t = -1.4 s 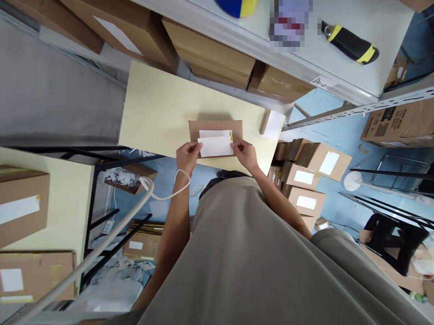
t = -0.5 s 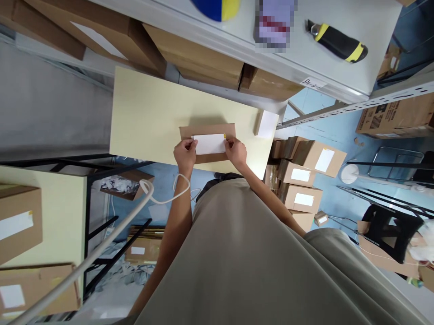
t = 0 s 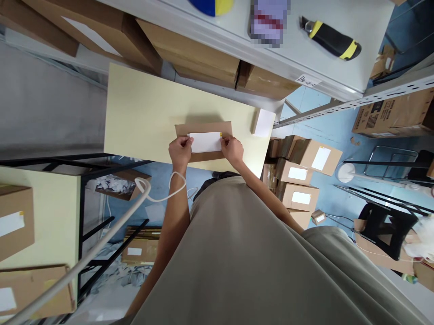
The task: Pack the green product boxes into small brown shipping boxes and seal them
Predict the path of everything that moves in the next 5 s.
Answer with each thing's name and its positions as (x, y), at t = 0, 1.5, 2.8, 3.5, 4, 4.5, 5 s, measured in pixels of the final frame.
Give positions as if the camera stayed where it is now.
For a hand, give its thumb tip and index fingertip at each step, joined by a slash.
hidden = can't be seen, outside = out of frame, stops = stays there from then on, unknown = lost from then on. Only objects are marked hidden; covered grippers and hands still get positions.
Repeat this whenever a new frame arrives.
white shipping label: (205, 142) (193, 147) (201, 132) (195, 137) (182, 152) (176, 160) (220, 170)
small sealed brown shipping box: (204, 140) (204, 140) (204, 140) (204, 141) (199, 146) (195, 155) (217, 164)
left hand: (192, 138)/(192, 140) (192, 139)/(193, 140) (182, 140)/(185, 142) (191, 140)/(184, 143) (187, 141)/(179, 147) (184, 154)/(181, 144) (209, 156)/(196, 153)
right hand: (222, 139)/(221, 143) (202, 152)/(212, 132) (189, 161)/(189, 140) (191, 164)/(188, 145) (221, 157)/(234, 148) (238, 159)/(238, 148) (230, 167)/(241, 158)

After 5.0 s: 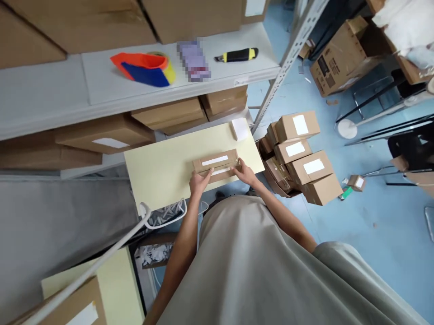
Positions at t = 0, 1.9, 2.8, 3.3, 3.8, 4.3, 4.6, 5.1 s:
white shipping label: (215, 161) (310, 145) (304, 151) stops
small sealed brown shipping box: (216, 166) (309, 146) (301, 152) stops
left hand: (211, 169)/(202, 173) (302, 163)/(297, 156) (193, 212)/(196, 209) (124, 320)/(136, 309) outside outside outside (296, 324)/(294, 319)
right hand: (231, 168)/(237, 159) (325, 151)/(325, 149) (195, 199)/(195, 190) (115, 324)/(126, 302) outside outside outside outside

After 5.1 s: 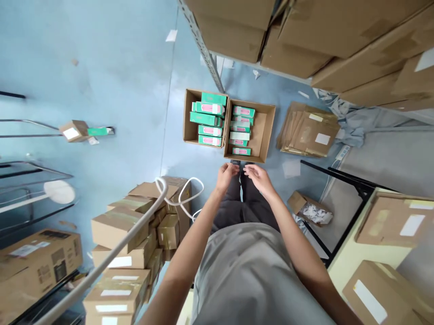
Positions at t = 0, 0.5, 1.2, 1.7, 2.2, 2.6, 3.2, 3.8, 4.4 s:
green and pink product box: (207, 107) (207, 107) (207, 111) (212, 136) (242, 230) (269, 307) outside outside outside
left hand: (234, 164)/(233, 168) (191, 139)/(189, 137) (199, 121)/(196, 110) unknown
right hand: (243, 169)/(243, 168) (223, 142)/(224, 143) unknown

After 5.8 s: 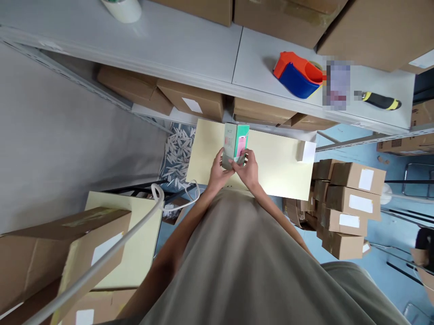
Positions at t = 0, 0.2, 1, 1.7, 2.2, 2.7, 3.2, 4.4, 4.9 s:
green and pink product box: (236, 144) (231, 147) (224, 144) (229, 146) (228, 147) (229, 152) (226, 152) (226, 155) (233, 157)
left hand: (239, 169)/(225, 149) (228, 168)/(220, 159) (225, 169)/(212, 162) (226, 170)/(219, 167) (230, 173)/(219, 169) (228, 174)/(225, 166) (227, 176)/(221, 164) (228, 177)/(217, 168) (229, 177)/(222, 172)
right hand: (231, 160)/(241, 153) (232, 157)/(241, 154) (223, 158)/(230, 149) (227, 158)/(232, 149) (226, 159)/(237, 151) (231, 162)/(239, 157) (228, 163)/(237, 156) (225, 165)/(237, 157) (236, 162)/(243, 160)

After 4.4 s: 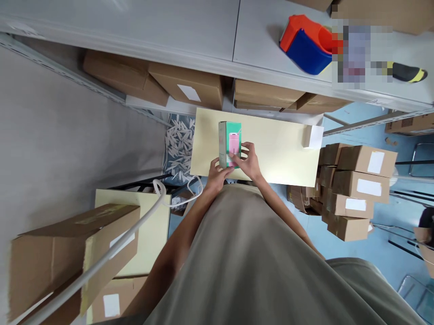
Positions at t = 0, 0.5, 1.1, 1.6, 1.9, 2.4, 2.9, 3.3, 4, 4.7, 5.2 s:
green and pink product box: (230, 144) (237, 146) (239, 152) (230, 168) (228, 165) (247, 150) (243, 153) (236, 153) (214, 145) (207, 145) (207, 133)
right hand: (230, 155)/(241, 146) (241, 151)/(248, 148) (262, 136)/(258, 142) (235, 182)/(237, 174) (241, 176)/(241, 165) (265, 136)/(261, 141) (251, 156)/(245, 166) (251, 149)/(250, 157) (223, 130)/(229, 137) (212, 130)/(220, 137) (200, 121)/(206, 118)

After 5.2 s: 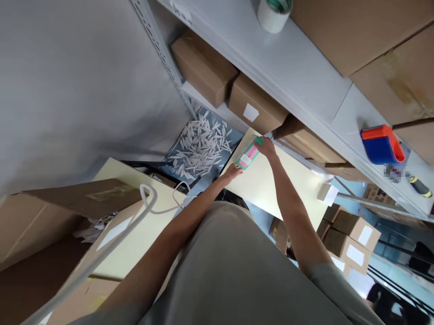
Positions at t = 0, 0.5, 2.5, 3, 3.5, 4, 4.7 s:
foldable brown shipping box with tape remnants: (80, 304) (80, 304) hidden outside (221, 269) (304, 207) (299, 199)
right hand: (252, 143)/(256, 142) (242, 162)/(248, 151) (136, 317)/(140, 295) outside (257, 246)/(266, 221) (315, 218)/(311, 214) (315, 211)/(305, 203)

